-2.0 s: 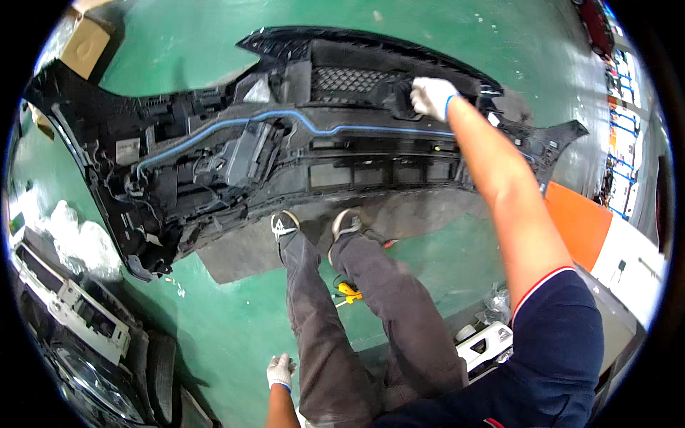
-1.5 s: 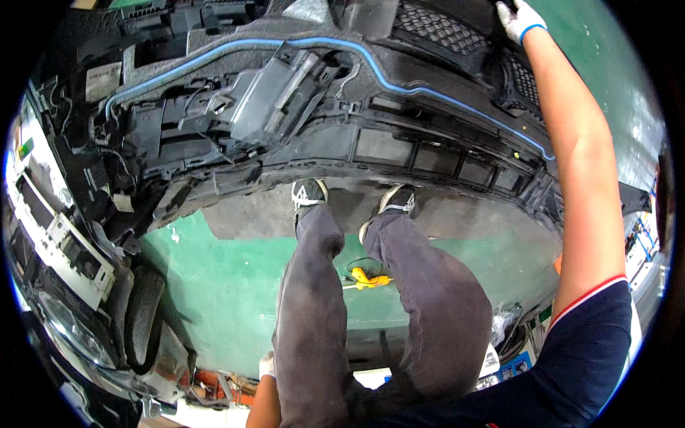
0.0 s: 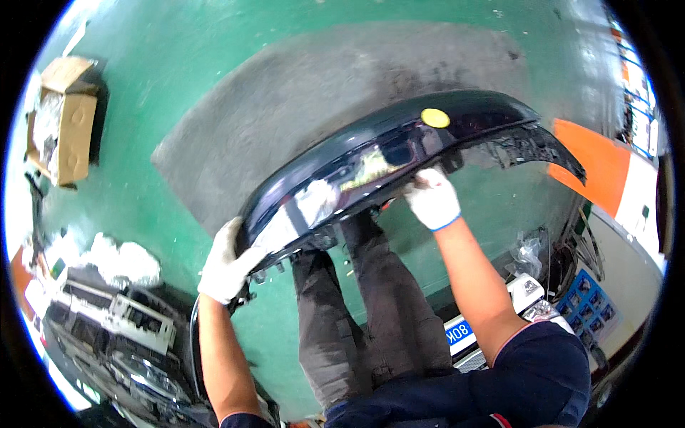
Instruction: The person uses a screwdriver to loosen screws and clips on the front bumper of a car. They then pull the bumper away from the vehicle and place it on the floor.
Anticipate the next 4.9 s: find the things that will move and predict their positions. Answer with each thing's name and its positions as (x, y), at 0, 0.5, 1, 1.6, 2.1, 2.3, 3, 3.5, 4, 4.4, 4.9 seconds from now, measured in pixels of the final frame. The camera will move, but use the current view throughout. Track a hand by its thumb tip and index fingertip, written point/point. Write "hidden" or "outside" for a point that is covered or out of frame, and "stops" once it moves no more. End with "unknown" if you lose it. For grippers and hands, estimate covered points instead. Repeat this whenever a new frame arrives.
dark blue car front bumper: (364, 171) (355, 193) (348, 161) (359, 215) (363, 205) (360, 191) (391, 150) (388, 157) (385, 161) (378, 166) (376, 164)
left hand: (257, 251)/(234, 221) (273, 261)/(237, 237) (256, 233)/(233, 217) (282, 283)/(250, 270) (246, 319)/(219, 305) (254, 323)/(215, 307) (344, 272)/(307, 261) (338, 276)/(303, 261) (339, 277)/(305, 262) (344, 279)/(310, 261) (347, 278)/(318, 262)
right hand: (416, 185)/(418, 185) (506, 145)/(489, 137) (485, 105)/(478, 102) (503, 165)/(490, 158) (543, 205)/(527, 186) (572, 202)/(559, 181) (547, 184)/(539, 173) (549, 185)/(541, 172) (548, 185)/(543, 172) (546, 187)/(536, 173) (538, 186)/(523, 176)

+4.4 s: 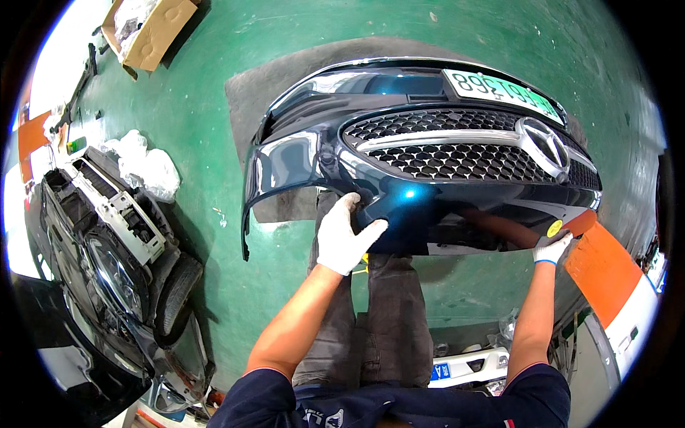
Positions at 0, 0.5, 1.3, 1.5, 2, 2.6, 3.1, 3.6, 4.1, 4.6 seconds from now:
dark blue car front bumper: (439, 155) (434, 155) (347, 150) (333, 153) (335, 149) (332, 149) (368, 135) (370, 139) (407, 138) (454, 156)
left hand: (382, 226)/(353, 197) (383, 230)/(358, 207) (384, 219)/(377, 218) (360, 210)/(357, 211) (289, 188)/(291, 184) (295, 188)/(289, 182) (280, 187)/(289, 180) (281, 189)/(290, 182) (363, 236)/(357, 222) (376, 239)/(356, 230)
right hand: (572, 236)/(566, 224) (565, 235)/(553, 224) (347, 66)/(341, 58) (292, 83)/(285, 75) (286, 93)/(282, 87) (297, 83)/(290, 78) (386, 52)/(391, 55) (392, 56)/(395, 59) (533, 98)/(535, 91) (553, 242)/(537, 231)

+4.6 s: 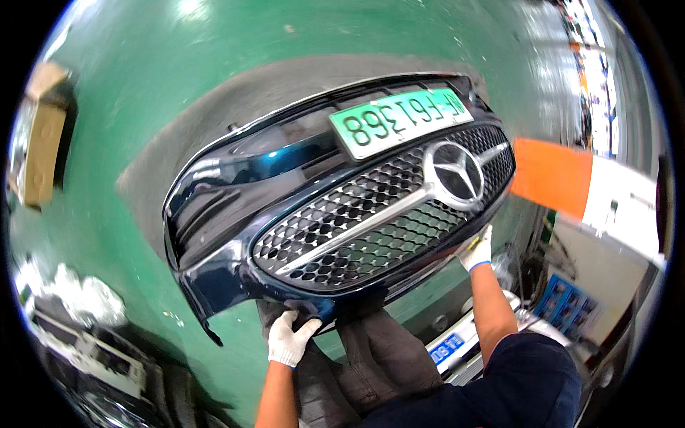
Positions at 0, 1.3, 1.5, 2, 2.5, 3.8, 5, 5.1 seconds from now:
dark blue car front bumper: (359, 198) (437, 229) (429, 235) (386, 200) (388, 193) (357, 197) (318, 191) (313, 187)
left hand: (318, 322)/(297, 315) (228, 316)/(224, 308) (199, 311)/(220, 327) (220, 250)/(206, 253) (244, 255)/(220, 238) (231, 227)/(200, 209) (197, 218)/(177, 216) (196, 218)/(176, 215)
right hand: (490, 224)/(470, 218) (533, 202)/(525, 189) (531, 202)/(521, 187) (483, 163)/(478, 161) (484, 133)/(477, 131) (468, 97)/(462, 102) (429, 85)/(432, 81) (428, 95)/(431, 91)

